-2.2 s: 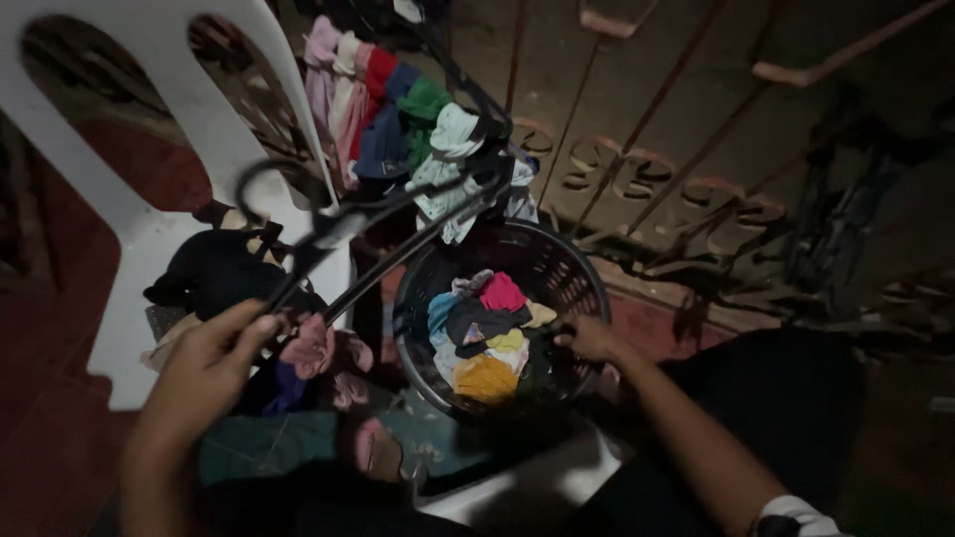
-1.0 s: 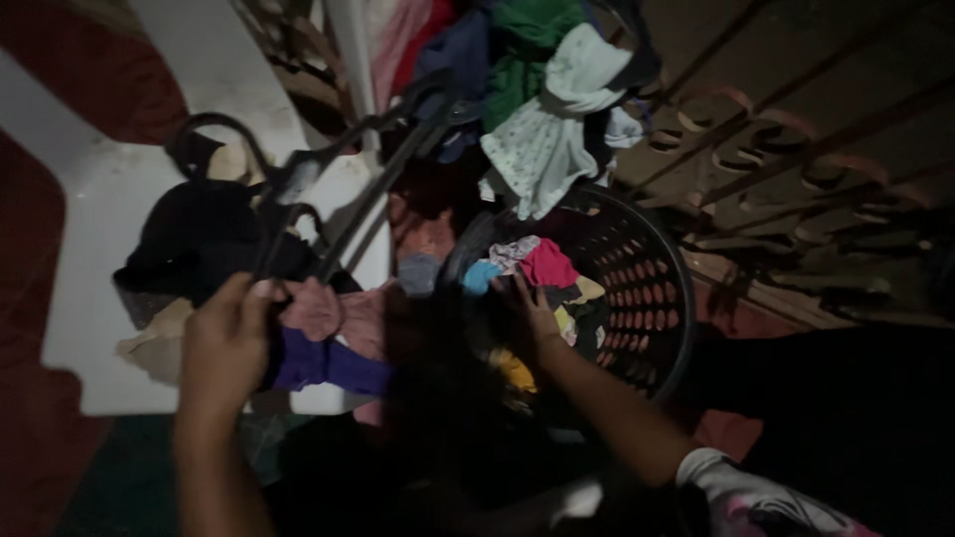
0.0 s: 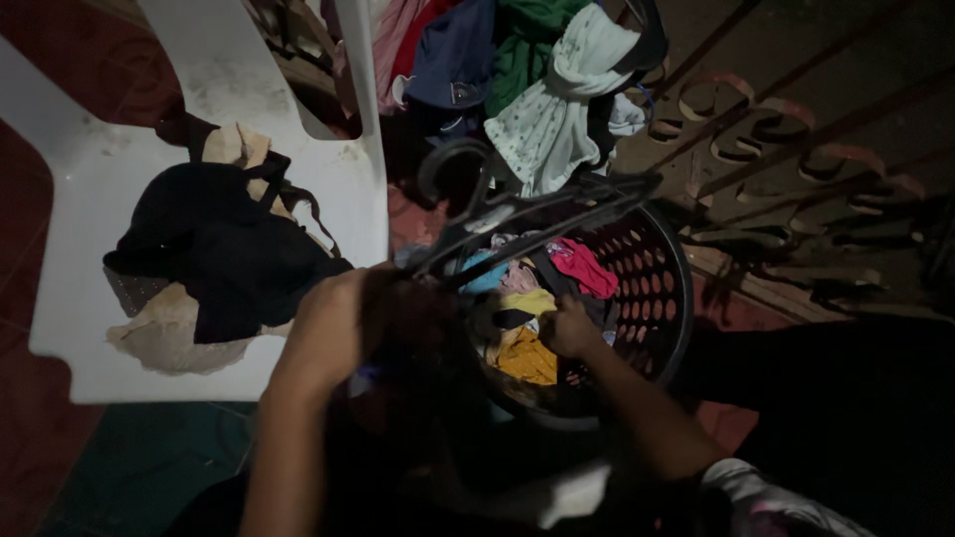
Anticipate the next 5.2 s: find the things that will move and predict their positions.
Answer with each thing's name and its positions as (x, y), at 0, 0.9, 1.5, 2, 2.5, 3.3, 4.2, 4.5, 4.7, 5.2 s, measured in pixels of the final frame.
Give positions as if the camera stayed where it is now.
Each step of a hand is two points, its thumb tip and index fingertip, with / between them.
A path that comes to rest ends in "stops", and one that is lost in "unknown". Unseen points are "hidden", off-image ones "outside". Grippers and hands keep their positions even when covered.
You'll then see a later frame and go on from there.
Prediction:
black hanger with pink and purple garments: (500, 239) (510, 219) (526, 228) (529, 232) (539, 237) (543, 233) (526, 210) (505, 213) (498, 223) (492, 225)
white underwear: (465, 332) (465, 332) (465, 332) (465, 332) (465, 332) (499, 325) hidden hidden hidden outside
orange garment: (525, 358) (525, 358) (538, 362) (551, 346) (588, 286) (570, 256) stops
yellow garment: (527, 306) (594, 282) stops
left hand: (379, 293)/(390, 273) (436, 273)/(420, 272) (452, 284)/(451, 278) (451, 295)/(449, 288) (472, 280)/(443, 289) (474, 272)/(449, 280) (498, 338)/(483, 280) (475, 316)/(471, 282) (463, 307)/(454, 281) (449, 300)/(438, 278)
right hand: (546, 333)/(545, 325) (538, 340)/(532, 329) (553, 343)/(559, 309) (563, 340)/(574, 333) (617, 256)/(631, 246) (553, 320)/(546, 308) (563, 387)/(548, 366) (573, 386)/(553, 369) (626, 301)/(628, 296) (695, 241)/(703, 217)

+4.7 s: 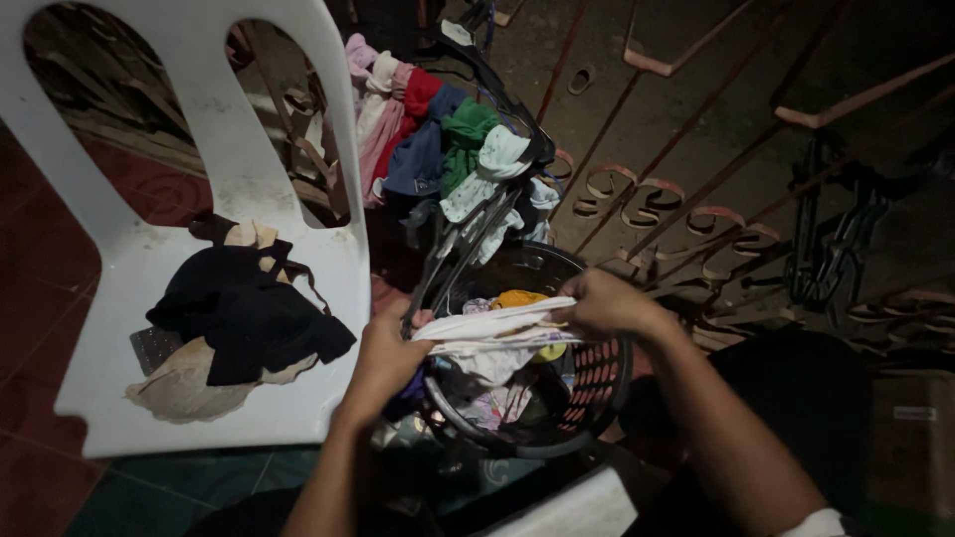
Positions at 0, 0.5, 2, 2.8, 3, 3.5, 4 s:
black hanger with pink and purple garments: (452, 272) (448, 274) (446, 276) (468, 292) (476, 292) (486, 293) (507, 316)
white underwear: (492, 331) (511, 288) (534, 300) (538, 288) (506, 300) (500, 338) (524, 368)
left hand: (430, 337)/(422, 318) (419, 332)/(410, 317) (405, 363)/(408, 331) (419, 315)/(424, 345) (429, 324)/(432, 353) (440, 329)/(442, 352) (466, 343)/(464, 366)
right hand: (553, 321)/(556, 320) (596, 274)/(599, 257) (615, 268)/(603, 269) (520, 315)/(491, 304) (482, 301)/(474, 301) (473, 334)/(473, 331) (491, 356)/(495, 357)

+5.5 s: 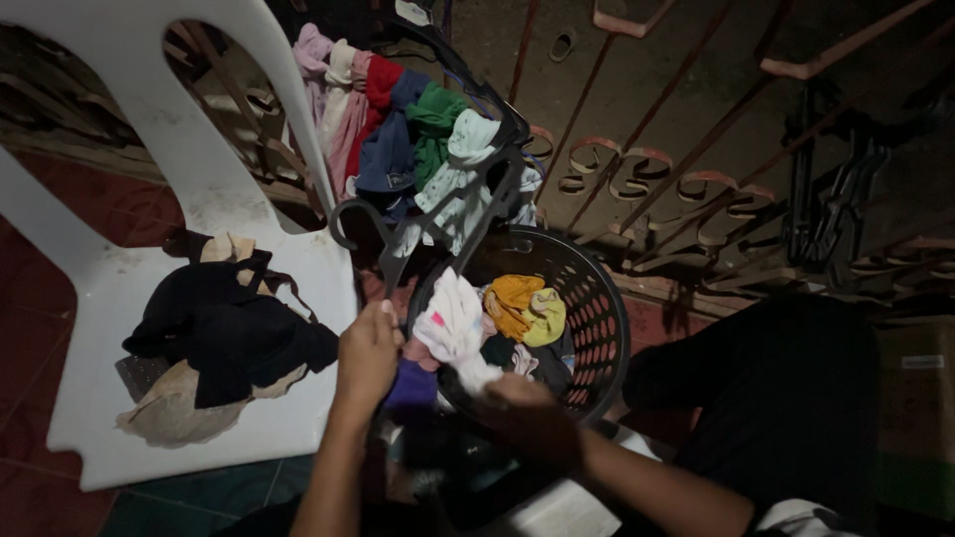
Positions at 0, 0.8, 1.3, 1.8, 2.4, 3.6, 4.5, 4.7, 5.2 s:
black hanger with pink and purple garments: (430, 265) (469, 277) (440, 263) (459, 273) (468, 276) (456, 274) (471, 283) (465, 276) (474, 290)
white underwear: (455, 328) (469, 325) (463, 314) (469, 328) (491, 338) (467, 322) (481, 317) (471, 318) (463, 355)
left hand: (386, 304)/(393, 326) (419, 317)/(422, 344) (411, 313)/(420, 313) (424, 323)/(429, 324) (427, 330)/(427, 318) (424, 318)/(426, 314) (435, 326)/(444, 320) (432, 322)/(437, 311) (423, 335)/(426, 326)
right hand: (488, 400)/(490, 386) (480, 335)/(471, 318) (495, 342)/(500, 354) (492, 349)/(496, 327) (541, 337)/(541, 341) (468, 351)/(462, 324) (488, 343)/(497, 296) (480, 340)/(472, 318) (498, 348)/(485, 331)

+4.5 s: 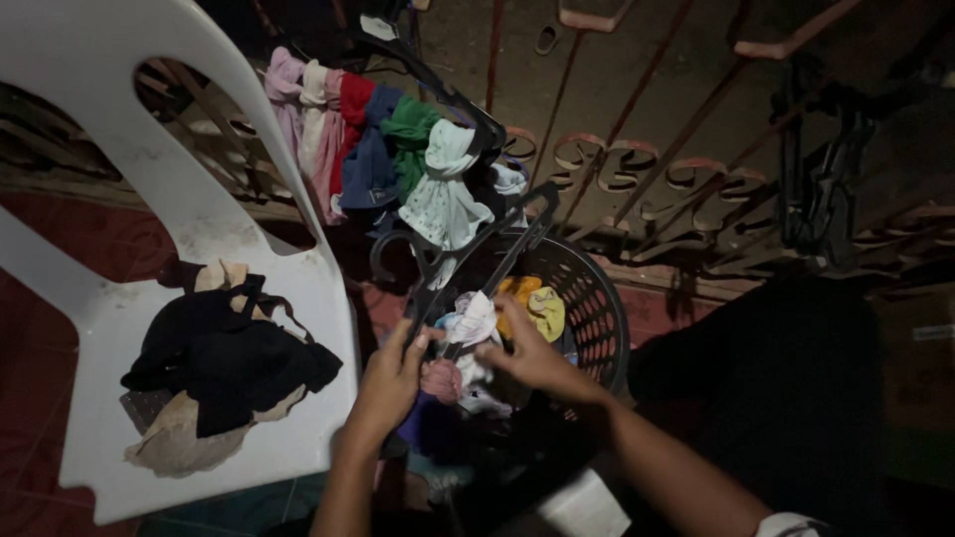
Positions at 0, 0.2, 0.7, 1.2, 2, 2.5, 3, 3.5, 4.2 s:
black hanger with pink and purple garments: (458, 291) (452, 285) (461, 298) (479, 314) (468, 300) (458, 287) (462, 292) (468, 289) (491, 301)
white underwear: (473, 324) (464, 325) (461, 362) (460, 350) (450, 340) (446, 340) (449, 342) (456, 345) (492, 372)
white underwear with pink and orange print: (510, 396) (510, 396) (510, 396) (510, 396) (526, 358) (550, 339) (576, 387) (548, 344) (535, 299)
left hand: (424, 337)/(434, 330) (421, 333)/(427, 321) (412, 348)/(416, 337) (435, 356)/(435, 344) (432, 345)/(434, 337) (419, 330)/(418, 323) (424, 331)/(423, 323) (428, 330)/(424, 318) (454, 341)/(450, 334)
right hand: (482, 350)/(488, 302) (474, 346)/(466, 325) (496, 352)/(482, 336) (517, 408)/(512, 395) (548, 345)/(544, 344) (570, 299)/(549, 302) (572, 360)/(573, 368) (575, 357)/(572, 344) (574, 304)/(551, 292)

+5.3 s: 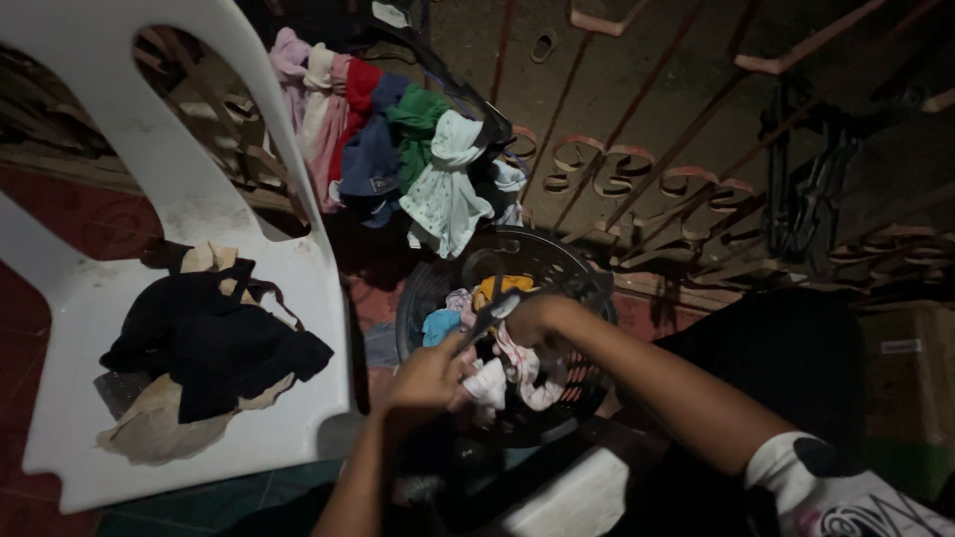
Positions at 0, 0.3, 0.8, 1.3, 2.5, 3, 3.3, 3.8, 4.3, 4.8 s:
black hanger with pink and purple garments: (500, 316) (499, 322) (411, 311) (114, 235) (215, 353) (230, 350) (222, 345) (237, 347) stops
white underwear: (485, 383) (490, 399) (406, 387) (99, 311) (177, 355) (193, 338) (187, 330) stops
white underwear with pink and orange print: (533, 370) (538, 384) (446, 324) (161, 237) (275, 327) (270, 324) (282, 332) (306, 327) (312, 338) (314, 372)
left hand: (454, 377)/(471, 337) (465, 364)/(475, 342) (362, 361)/(369, 352) (1, 283)/(2, 268) (280, 344)/(261, 324) (258, 330)/(251, 330) (244, 328)/(241, 329) (287, 329)/(276, 327) (299, 338)/(286, 318) (290, 323)/(275, 291)
right hand: (525, 339)/(524, 341) (535, 349)/(534, 348) (457, 317)/(463, 308) (204, 261)/(181, 219) (298, 343)/(289, 310) (268, 335)/(285, 319) (290, 347)/(304, 347) (325, 339)/(339, 339) (326, 356)/(329, 335) (327, 457)/(326, 427)

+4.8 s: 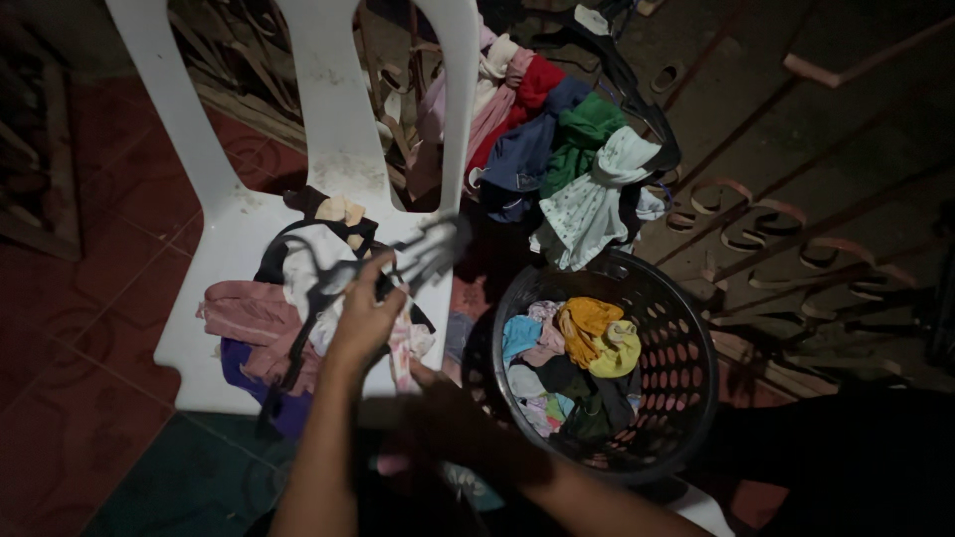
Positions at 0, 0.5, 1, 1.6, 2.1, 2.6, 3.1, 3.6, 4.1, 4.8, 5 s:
black hanger with pink and purple garments: (351, 306) (347, 316) (352, 295) (343, 321) (353, 304) (432, 255) (319, 270) (340, 257) stops
white underwear: (313, 272) (314, 285) (321, 267) (311, 290) (322, 268) (366, 317) (401, 356) (392, 316) stops
white underwear with pink and orange print: (406, 343) (418, 357) (387, 357) (399, 363) (405, 351) (484, 339) (412, 320) (392, 282) stops
pale pink underwear: (545, 342) (545, 342) (545, 342) (545, 342) (545, 342) (545, 342) (545, 342) (545, 342) (547, 330) (615, 387) (621, 395)
left hand: (401, 291)/(394, 257) (409, 297)/(401, 258) (396, 276)/(385, 244) (395, 278)/(395, 243) (419, 281)/(430, 250) (540, 224)/(571, 170) (382, 236)/(391, 217) (467, 272)/(464, 268) (512, 333)/(514, 328) (530, 346)/(522, 347) (525, 338)/(524, 332)
right hand: (402, 428)/(407, 399) (415, 362)/(422, 331) (385, 384)/(380, 380) (443, 356)/(429, 346) (432, 391)/(430, 353) (477, 379)/(449, 342) (454, 372)/(449, 353) (595, 403)/(589, 395) (541, 358)/(537, 343) (641, 351)/(635, 350) (652, 371)/(651, 364)

